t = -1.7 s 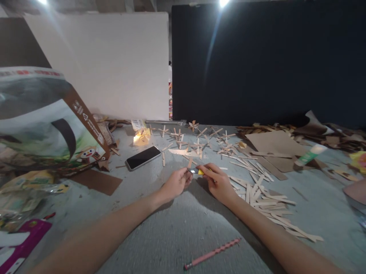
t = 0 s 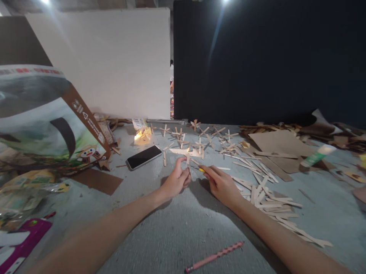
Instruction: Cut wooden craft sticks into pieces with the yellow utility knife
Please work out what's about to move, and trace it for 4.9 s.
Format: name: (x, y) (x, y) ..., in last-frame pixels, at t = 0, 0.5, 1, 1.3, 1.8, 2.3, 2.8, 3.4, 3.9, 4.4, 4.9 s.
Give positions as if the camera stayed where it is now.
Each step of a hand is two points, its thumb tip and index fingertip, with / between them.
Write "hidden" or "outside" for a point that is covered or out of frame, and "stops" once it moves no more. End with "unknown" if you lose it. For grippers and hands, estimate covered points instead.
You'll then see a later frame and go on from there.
yellow utility knife: (202, 170) (203, 172) (202, 170) (203, 170) (203, 171) (198, 174) (199, 177) (196, 178) stops
wooden craft stick: (188, 161) (184, 160) (188, 161) (189, 164) (187, 171) stops
left hand: (192, 167)/(190, 164) (189, 164)/(186, 163) (192, 165)/(188, 169) (192, 166)/(187, 171) (185, 171)/(186, 172) stops
right hand: (207, 174)/(197, 168) (207, 174)/(198, 168) (205, 174)/(197, 165) (206, 175)/(198, 166) (206, 175)/(200, 166) (206, 180)/(198, 173) (204, 183)/(197, 175) (204, 185)/(195, 172) (200, 185)/(195, 175) (203, 190)/(193, 176) (202, 190)/(192, 176)

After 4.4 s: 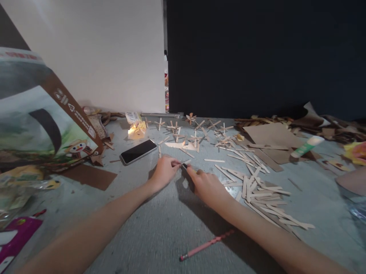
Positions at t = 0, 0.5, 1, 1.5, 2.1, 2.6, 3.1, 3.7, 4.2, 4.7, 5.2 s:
yellow utility knife: (189, 170) (190, 171) (194, 167) (188, 168) (195, 162) (194, 159) (198, 158) (198, 158) (194, 158) (193, 160) (192, 168)
right hand: (198, 183)/(187, 170) (197, 183)/(186, 170) (198, 174)/(194, 164) (194, 175)/(186, 164) (195, 173)/(192, 157) (196, 169)/(193, 156) (198, 166)/(195, 157) (199, 165)/(197, 156) (196, 167)/(193, 158) (194, 167)/(190, 158) (195, 175)/(188, 161)

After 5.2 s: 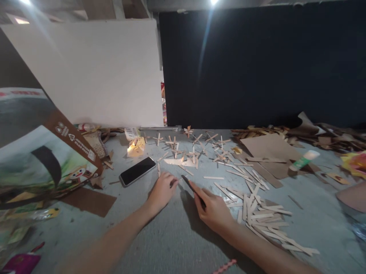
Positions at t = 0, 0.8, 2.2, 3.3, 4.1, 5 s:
wooden craft stick: (179, 179) (180, 179) (180, 181) (179, 184) (175, 183) (173, 184)
left hand: (178, 181)/(179, 184) (178, 180)/(179, 183) (178, 183)/(177, 185) (176, 183)/(175, 185) (173, 177)/(174, 182) (170, 174)/(171, 180)

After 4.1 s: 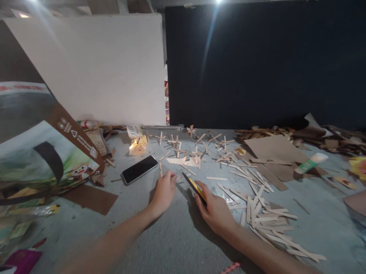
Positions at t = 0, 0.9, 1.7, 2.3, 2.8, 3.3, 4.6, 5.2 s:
wooden craft stick: (177, 183) (175, 184) (173, 180) (180, 173) (182, 169) (182, 171) stops
left hand: (175, 176)/(176, 182) (172, 173)/(173, 179) (171, 168)/(173, 174) (181, 174)/(180, 178) stops
right hand: (197, 195)/(194, 183) (197, 196)/(193, 188) (198, 194)/(190, 187) (205, 188)/(197, 185) stops

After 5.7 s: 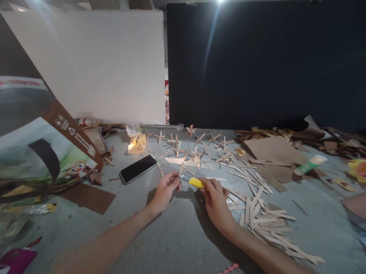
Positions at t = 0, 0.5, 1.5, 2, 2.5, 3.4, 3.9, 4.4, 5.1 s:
left hand: (182, 177)/(181, 179) (182, 178)/(181, 178) (182, 175)/(181, 179) (181, 176)/(181, 178) (184, 176)/(183, 184) (184, 177)/(183, 186) (184, 176)/(183, 184) (184, 177)/(185, 184) (188, 181)/(185, 187)

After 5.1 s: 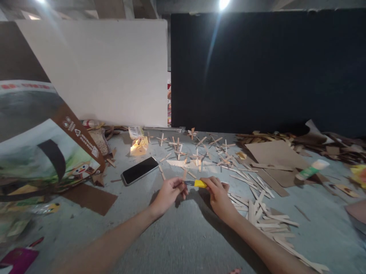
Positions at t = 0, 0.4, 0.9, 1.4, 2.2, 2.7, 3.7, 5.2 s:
right hand: (210, 187)/(198, 182) (212, 189)/(198, 182) (214, 195)/(198, 182) (215, 195)/(199, 182) (215, 195)/(198, 183) (208, 189)/(198, 183) (206, 186)/(201, 187) (208, 186)/(205, 182)

